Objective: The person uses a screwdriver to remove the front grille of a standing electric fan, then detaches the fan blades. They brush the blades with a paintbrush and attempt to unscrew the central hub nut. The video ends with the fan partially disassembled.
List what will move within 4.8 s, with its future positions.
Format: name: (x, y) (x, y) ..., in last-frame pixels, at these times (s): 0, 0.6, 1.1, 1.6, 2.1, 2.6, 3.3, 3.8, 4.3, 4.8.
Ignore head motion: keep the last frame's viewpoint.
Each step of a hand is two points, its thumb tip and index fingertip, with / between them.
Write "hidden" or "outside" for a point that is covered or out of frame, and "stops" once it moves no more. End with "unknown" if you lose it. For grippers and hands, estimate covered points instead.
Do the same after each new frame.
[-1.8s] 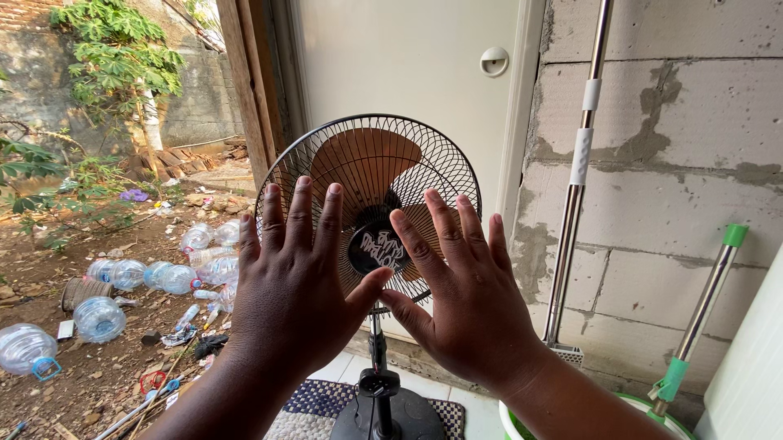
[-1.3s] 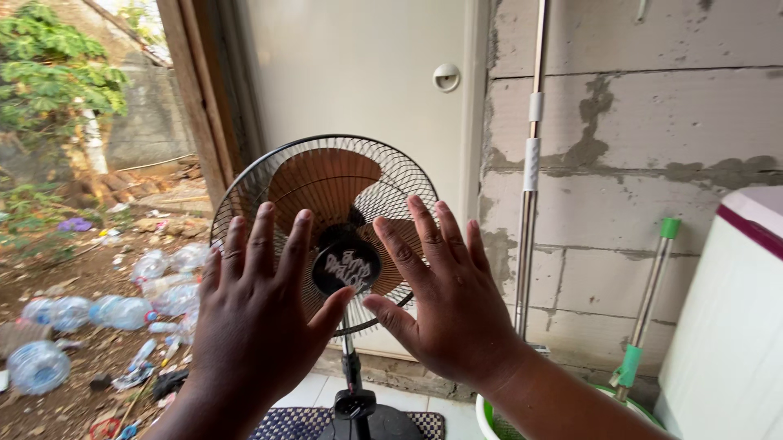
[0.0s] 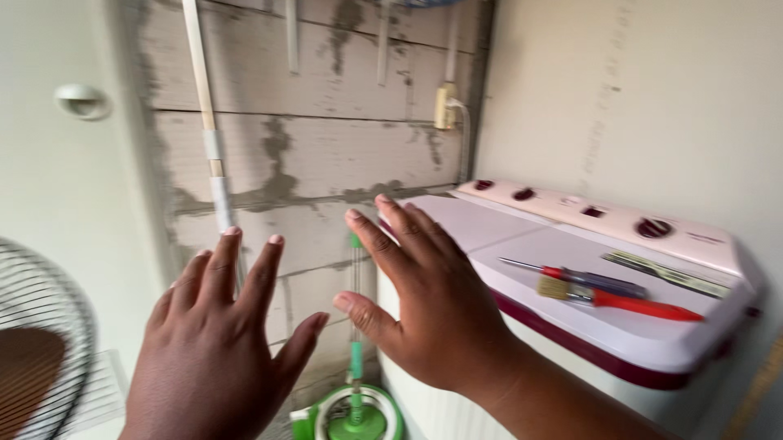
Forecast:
purple and red screwdriver: (580, 277) (536, 269) (539, 263) (102, 398) outside outside outside outside outside outside
left hand: (314, 316)/(267, 231) (488, 304)/(458, 241) (428, 326)/(387, 262) outside outside outside outside outside outside outside
right hand: (340, 303)/(355, 215) (559, 274)/(564, 268) (569, 276)/(573, 271) (204, 373)/(213, 342) outside/(73, 422) outside outside outside outside outside

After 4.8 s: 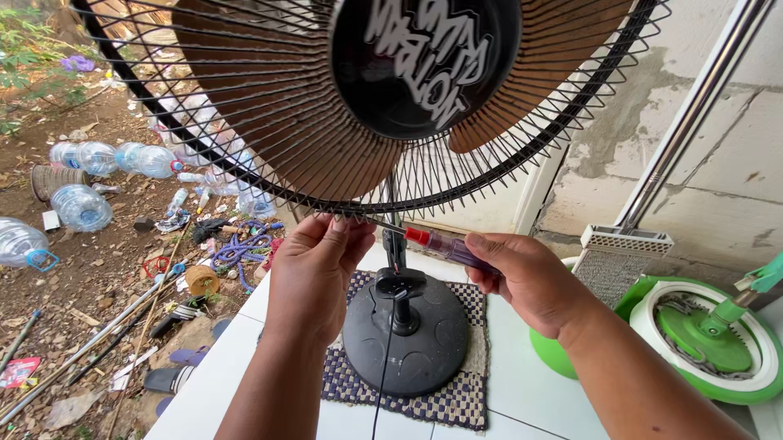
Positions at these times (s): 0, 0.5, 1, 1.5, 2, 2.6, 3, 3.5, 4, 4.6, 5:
left hand: (340, 217)/(355, 214) (326, 212)/(349, 208) (325, 212)/(342, 213) (330, 213)/(348, 213) (329, 216)/(350, 213) (323, 209)/(332, 213) (324, 211)/(336, 216) (324, 209)/(337, 211) stops
right hand: (475, 238)/(465, 262) (463, 260)/(448, 253) (466, 247)/(457, 282) (470, 238)/(463, 270) (467, 248)/(457, 238) (470, 247)/(456, 253) (471, 235)/(459, 246) (460, 256)/(456, 237) (469, 233)/(453, 246) (465, 238)/(446, 240) (457, 257)/(446, 241)

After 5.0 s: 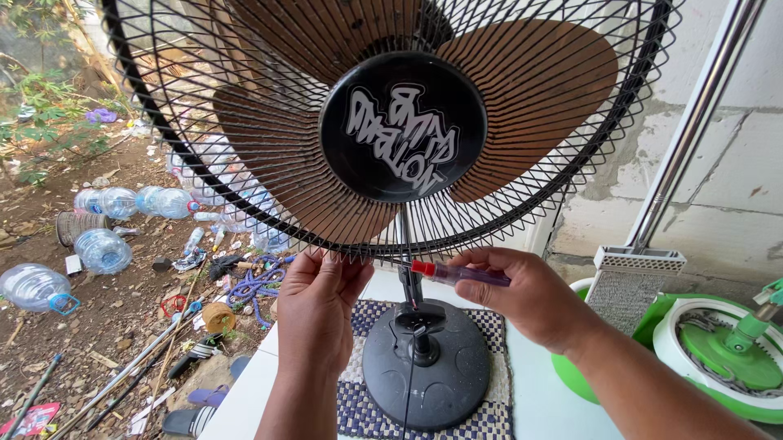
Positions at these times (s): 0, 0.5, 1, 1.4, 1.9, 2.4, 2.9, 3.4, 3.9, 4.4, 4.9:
purple and red screwdriver: (442, 271) (441, 272) (428, 288) (443, 290) (415, 306) (414, 312) (435, 311) (450, 301) (426, 273) (434, 272) (439, 266)
left hand: (333, 250)/(344, 251) (327, 250)/(339, 251) (317, 248)/(319, 243) (326, 262)/(321, 243) (308, 271)/(313, 255) (291, 262)/(303, 256) (294, 254)/(303, 245) (306, 262)/(312, 248) (310, 260)/(311, 241) (332, 265)/(341, 255) (335, 262)/(351, 259)
right hand: (462, 292)/(451, 275) (461, 287)/(450, 273) (449, 304)/(440, 293) (465, 309)/(454, 292) (422, 321)/(418, 308) (426, 330)/(421, 321) (448, 333)/(437, 315) (457, 326)/(451, 296) (455, 279)/(457, 304) (456, 268)/(463, 294) (459, 272)/(459, 282)

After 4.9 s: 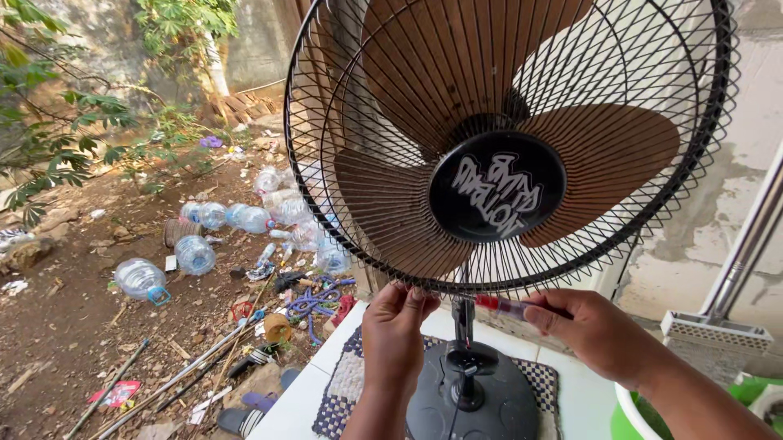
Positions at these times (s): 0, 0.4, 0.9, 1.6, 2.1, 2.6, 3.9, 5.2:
left hand: (417, 288)/(429, 287) (419, 289)/(432, 292) (420, 286)/(431, 284) (421, 284)/(433, 287) (424, 285)/(435, 291) (424, 283)/(436, 291) (431, 286)/(441, 292) (432, 287)/(443, 293)
right hand: (526, 314)/(524, 324) (519, 322)/(516, 333) (509, 331)/(511, 317) (514, 319)/(508, 328) (509, 333)/(509, 337) (507, 320)/(506, 327) (498, 328)/(509, 310) (494, 321)/(511, 307)

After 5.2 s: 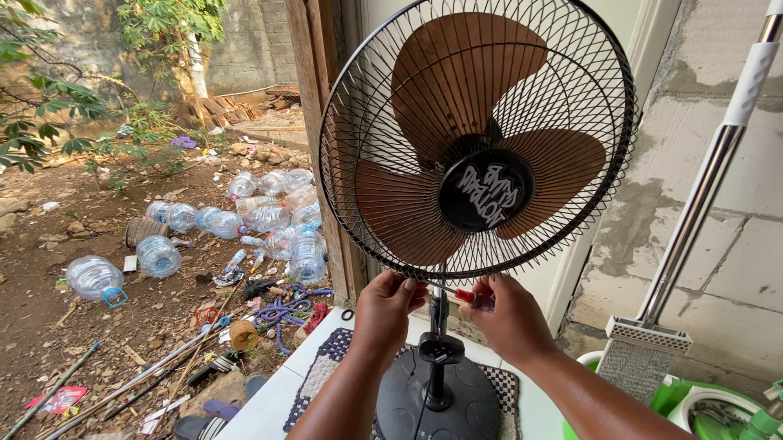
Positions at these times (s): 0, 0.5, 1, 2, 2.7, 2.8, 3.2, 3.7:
purple and red screwdriver: (473, 298) (470, 302) (492, 321) (520, 306) (522, 316) (524, 313) (529, 317) (550, 337)
black wire front fan grille with logo: (486, 189) (486, 189) (486, 189) (494, 179) (465, 196) (436, 222) (428, 227) (438, 254)
left hand: (410, 278)/(419, 285) (411, 280)/(416, 286) (411, 282)/(416, 287) (397, 269)/(400, 272) (413, 268)/(406, 282) (411, 262)/(395, 263) (377, 251)/(377, 245) (326, 262)/(324, 256)
right hand: (462, 311)/(477, 300) (455, 312)/(470, 299) (475, 325)/(481, 331) (526, 263)/(516, 261) (531, 270)/(521, 269) (528, 265)/(521, 270) (542, 275)/(530, 281) (546, 280)/(529, 283)

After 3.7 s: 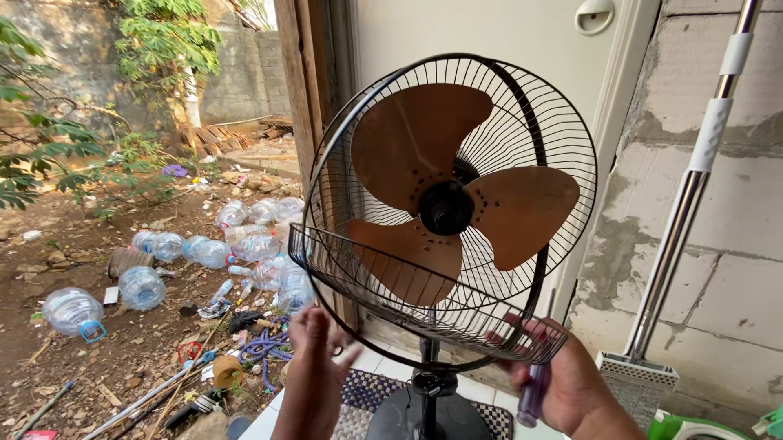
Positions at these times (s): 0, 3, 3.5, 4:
left hand: (316, 309)/(314, 301) (416, 363)/(416, 360) (415, 366)/(415, 356) (415, 345)/(411, 327)

